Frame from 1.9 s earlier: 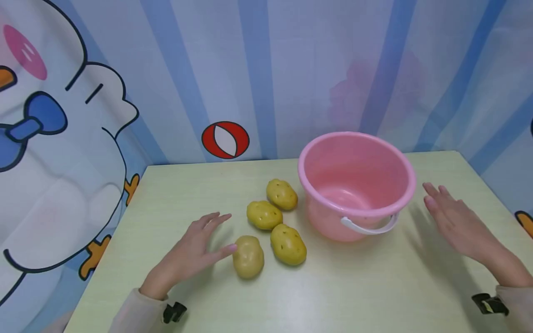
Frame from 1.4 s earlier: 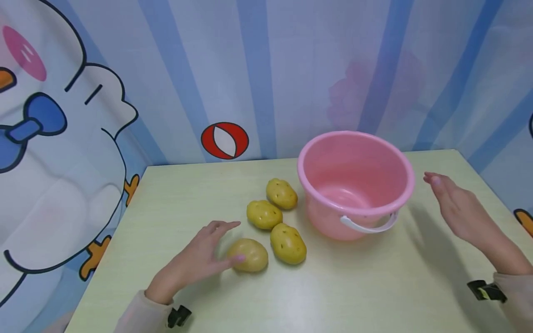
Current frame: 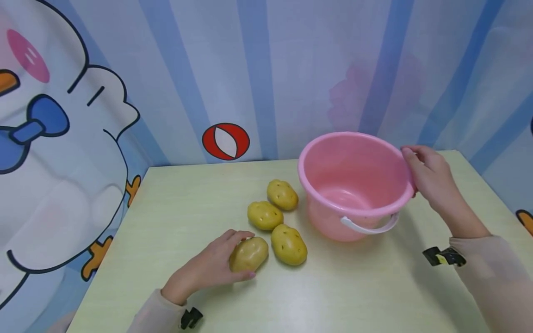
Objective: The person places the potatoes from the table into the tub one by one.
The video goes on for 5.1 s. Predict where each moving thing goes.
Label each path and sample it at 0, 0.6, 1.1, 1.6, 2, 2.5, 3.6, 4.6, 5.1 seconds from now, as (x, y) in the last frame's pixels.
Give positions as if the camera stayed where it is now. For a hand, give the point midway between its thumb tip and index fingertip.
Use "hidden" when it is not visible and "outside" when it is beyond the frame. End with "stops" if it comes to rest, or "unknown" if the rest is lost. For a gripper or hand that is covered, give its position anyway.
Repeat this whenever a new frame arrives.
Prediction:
smooth tan potato: (248, 255) (249, 255) (247, 250) (244, 245) (244, 241) (246, 231) (258, 208) (277, 183) (301, 170)
left hand: (256, 247) (257, 246) (254, 243) (251, 238) (251, 233) (253, 224) (263, 203) (283, 181) (302, 170)

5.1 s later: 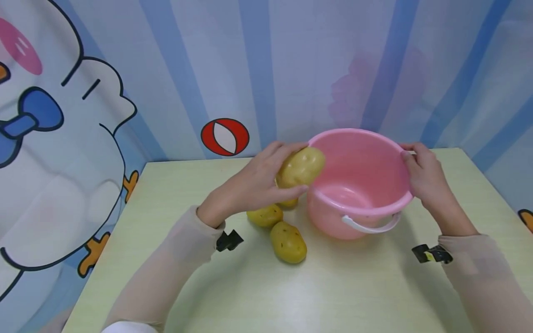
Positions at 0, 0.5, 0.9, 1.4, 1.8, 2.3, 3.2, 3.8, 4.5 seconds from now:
smooth tan potato: (301, 168) (316, 162) (329, 161) (351, 200) stops
left hand: (303, 167) (316, 161) (328, 160) (335, 163) (330, 166) (323, 165) (291, 170) (280, 180) (282, 204)

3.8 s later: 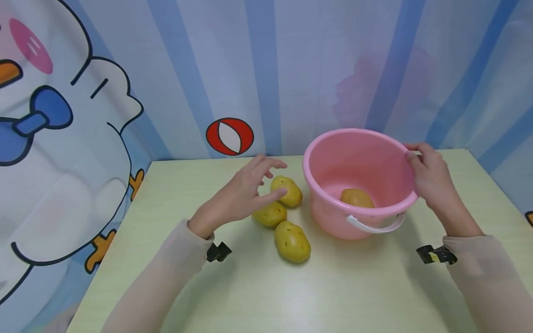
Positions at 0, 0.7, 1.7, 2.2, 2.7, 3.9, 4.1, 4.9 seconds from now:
left hand: (285, 179) (286, 204) (296, 227) (297, 233) (298, 238) (298, 242) stops

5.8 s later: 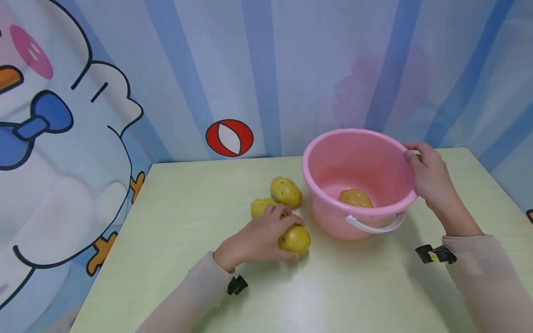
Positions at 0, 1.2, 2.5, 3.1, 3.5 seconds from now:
large yellow spotted potato: (292, 237) (283, 211) (300, 180) (312, 167) (318, 159)
left hand: (298, 235) (288, 210) (305, 182) (316, 169) (322, 162)

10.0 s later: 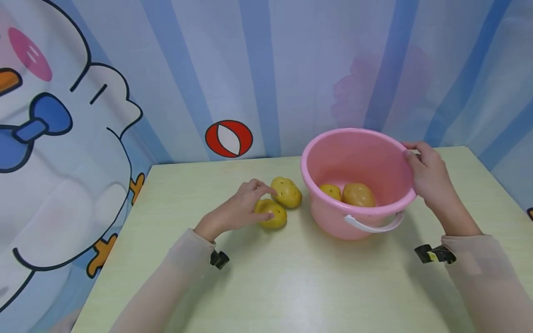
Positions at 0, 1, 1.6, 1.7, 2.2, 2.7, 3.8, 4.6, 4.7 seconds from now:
small yellow spotted potato: (270, 215) (271, 215) (271, 215) (272, 215) (272, 215) (272, 216) (267, 210) (266, 198) (266, 196)

